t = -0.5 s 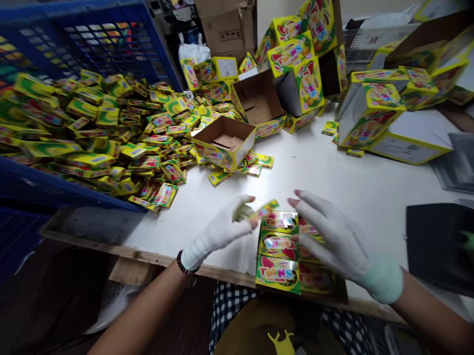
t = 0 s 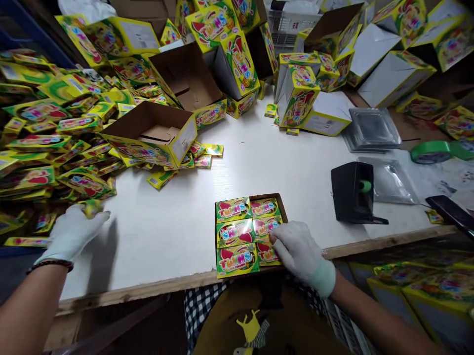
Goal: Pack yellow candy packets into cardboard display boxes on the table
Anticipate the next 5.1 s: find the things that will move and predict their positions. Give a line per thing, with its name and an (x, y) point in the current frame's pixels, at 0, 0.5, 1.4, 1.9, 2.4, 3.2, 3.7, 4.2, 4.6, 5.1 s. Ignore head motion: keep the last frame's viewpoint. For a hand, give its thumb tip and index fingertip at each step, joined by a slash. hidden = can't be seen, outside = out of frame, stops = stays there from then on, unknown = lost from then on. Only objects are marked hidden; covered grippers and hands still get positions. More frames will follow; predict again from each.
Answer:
yellow candy packet: (90, 208) (158, 202) (268, 228) (268, 228) (268, 228) (268, 228) (268, 228) hidden hidden hidden
yellow candy packet: (28, 241) (28, 241) (60, 228) (71, 235) (113, 219) (264, 206) (258, 208) (261, 207) (261, 207) hidden
yellow candy packet: (161, 177) (161, 177) (161, 177) (161, 177) (161, 177) (161, 177) (161, 177) (161, 177) (173, 185) (263, 199)
left hand: (110, 215)/(85, 212) (173, 214)/(164, 195) (88, 240)/(95, 234) (75, 245)/(88, 233) (94, 231)/(87, 215) (232, 213)/(232, 197) (233, 212)/(233, 199) (180, 188)/(173, 181) (175, 191)/(168, 184) (234, 221)/(239, 212)
right hand: (276, 237)/(273, 241) (265, 236)/(262, 229) (286, 226)/(277, 212) (278, 240)/(268, 231) (274, 223)/(265, 213) (259, 203)/(255, 201) (254, 196)/(243, 188) (259, 226)/(253, 211) (258, 226)/(252, 211) (262, 201)/(256, 192)

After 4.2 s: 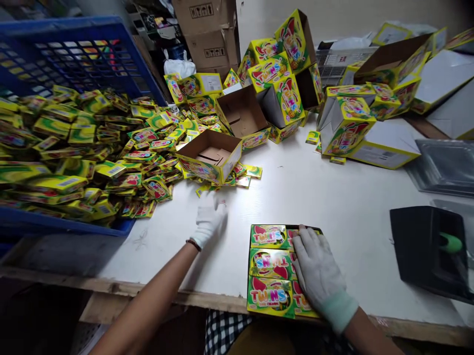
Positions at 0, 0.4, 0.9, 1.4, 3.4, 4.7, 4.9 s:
yellow candy packet: (206, 190) (218, 198) (310, 232) (305, 240) stops
yellow candy packet: hidden hidden hidden hidden (202, 250) (218, 259) (220, 255)
yellow candy packet: hidden hidden hidden hidden (216, 230) (219, 239) (219, 239)
left hand: (224, 202)/(219, 195) (219, 204)/(214, 197) (281, 250)/(284, 240) (267, 242)/(264, 222) (215, 219)/(214, 200) (225, 267)/(209, 248) (221, 267)/(210, 248)
right hand: (298, 259)/(292, 239) (298, 258)/(291, 240) (313, 236)/(303, 223) (298, 276)/(304, 285) (302, 279)/(295, 272) (322, 252)/(321, 256) (315, 252)/(315, 257)

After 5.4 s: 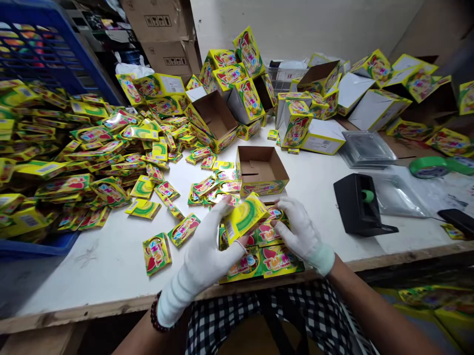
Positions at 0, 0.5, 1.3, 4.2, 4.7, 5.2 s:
clear plastic box cover: hidden hidden hidden (401, 112) (250, 235) (256, 236)
yellow candy packet: (245, 217) (275, 184) (266, 213) (268, 209) stops
left hand: (245, 236)/(231, 198) (247, 198)/(249, 194) (257, 221)/(258, 210) (266, 259)/(272, 229) (225, 198)/(218, 182) (225, 200)/(223, 197)
right hand: (275, 221)/(271, 208) (278, 185)/(270, 178) (261, 208)/(262, 206) (428, 129)/(424, 129) (278, 196)/(280, 195) (274, 197)/(275, 201)

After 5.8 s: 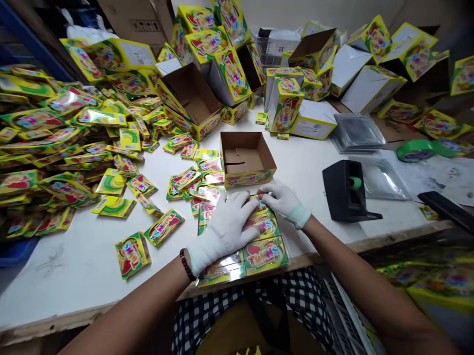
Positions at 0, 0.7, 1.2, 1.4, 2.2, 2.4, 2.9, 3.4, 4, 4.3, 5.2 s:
yellow display box filled with candy packets: (241, 242) (241, 242) (241, 242) (241, 242) (241, 242) (241, 242) (241, 242) (241, 242) (241, 242) (240, 237) (272, 214)
clear plastic box cover: (241, 239) (241, 236) (237, 229) (239, 235) (238, 231) (237, 229) (239, 230) (240, 235) (239, 236) (240, 234) (272, 211)
left hand: (256, 222)/(255, 205) (270, 222)/(271, 208) (273, 225)/(273, 207) (274, 224)/(275, 205) (272, 223)/(275, 203) (273, 222)/(275, 203) (274, 224)/(276, 204) (279, 242)/(276, 205) (272, 223)/(276, 206) (267, 225)/(272, 207) (249, 253)/(256, 247)
right hand: (261, 197)/(259, 195) (287, 257)/(289, 254) (269, 238)/(274, 208) (313, 226)/(321, 202) (378, 216)/(373, 217) (375, 227)/(369, 230) (369, 224)/(367, 227) (296, 225)/(296, 226) (274, 224)/(271, 222) (276, 270)/(270, 232) (284, 254)/(265, 244)

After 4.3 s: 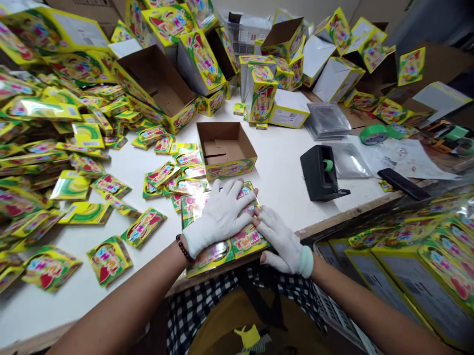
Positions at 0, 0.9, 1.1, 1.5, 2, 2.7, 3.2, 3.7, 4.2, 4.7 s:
yellow display box filled with candy packets: (224, 227) (253, 201) (254, 202) (254, 201) (255, 200) (254, 204) (255, 202) (257, 200) (263, 202) (266, 192)
clear plastic box cover: (224, 224) (254, 199) (253, 200) (252, 199) (253, 199) (254, 201) (255, 199) (257, 197) (262, 198) (264, 190)
left hand: (250, 212)/(254, 195) (234, 241)/(241, 234) (228, 243)/(237, 238) (227, 240)/(234, 240) (228, 239)/(234, 240) (232, 244)/(247, 234) (246, 237)/(246, 236) (230, 196)/(229, 198) (237, 233)/(242, 233) (244, 231)/(250, 230)
right hand: (262, 252)/(253, 218) (269, 238)/(249, 230) (309, 216)/(299, 203) (339, 182)/(335, 184) (339, 201)/(339, 206) (254, 243)/(254, 247) (273, 228)/(269, 233) unknown

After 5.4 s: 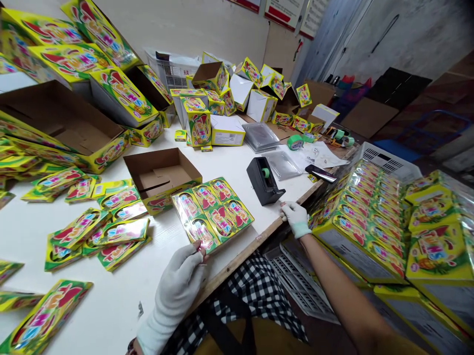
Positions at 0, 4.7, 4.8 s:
yellow display box filled with candy packets: (213, 214) hidden (381, 160)
clear plastic box cover: (213, 212) hidden (386, 151)
left hand: (201, 262)/(204, 258) (290, 170)/(292, 167) (257, 187)/(261, 183)

